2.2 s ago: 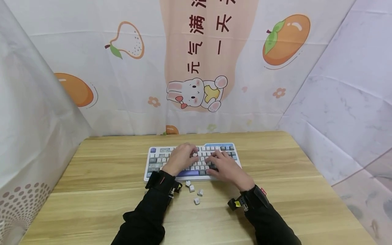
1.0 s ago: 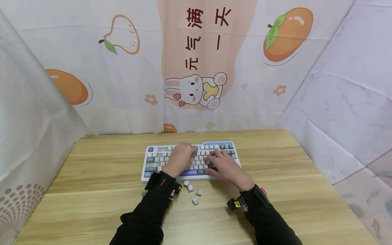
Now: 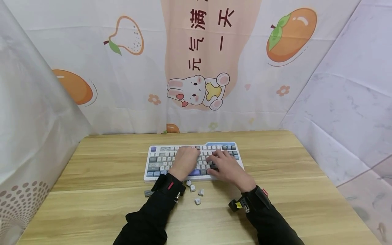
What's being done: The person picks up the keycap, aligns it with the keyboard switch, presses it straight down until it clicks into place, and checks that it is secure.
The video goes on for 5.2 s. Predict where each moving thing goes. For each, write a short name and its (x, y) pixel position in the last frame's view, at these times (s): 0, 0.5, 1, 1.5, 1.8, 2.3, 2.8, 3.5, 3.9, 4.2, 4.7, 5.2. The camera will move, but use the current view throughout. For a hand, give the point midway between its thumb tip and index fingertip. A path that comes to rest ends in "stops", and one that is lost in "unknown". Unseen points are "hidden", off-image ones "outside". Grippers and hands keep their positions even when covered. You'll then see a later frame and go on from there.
left hand: (199, 157) (200, 154) (199, 156) (201, 155) (201, 155) (200, 161) (200, 168) (197, 186) (199, 191) (199, 192) (197, 190) (192, 191)

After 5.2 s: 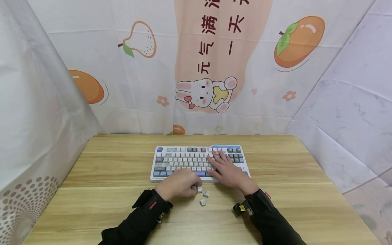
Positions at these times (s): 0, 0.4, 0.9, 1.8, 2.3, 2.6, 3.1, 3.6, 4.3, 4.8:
white keycap: (200, 189) (200, 189) (200, 188) (194, 179) (178, 162) (168, 152) hidden hidden hidden hidden
left hand: (198, 191) (202, 195) (207, 194) (201, 182) (188, 166) (178, 153) (174, 149) (174, 149) (174, 150) (174, 155)

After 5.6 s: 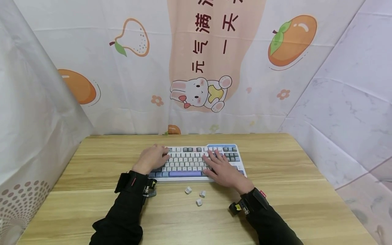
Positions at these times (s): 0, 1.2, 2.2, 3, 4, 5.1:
white keycap: (188, 190) (188, 190) (188, 190) (189, 191) (191, 187) (189, 166)

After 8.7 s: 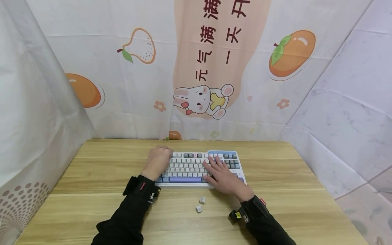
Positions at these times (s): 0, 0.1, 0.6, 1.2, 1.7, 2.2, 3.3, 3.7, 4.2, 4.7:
left hand: (173, 156) (173, 156) (173, 154) (173, 155) (173, 155) (174, 156) (174, 157) (172, 159) (173, 161) (177, 170)

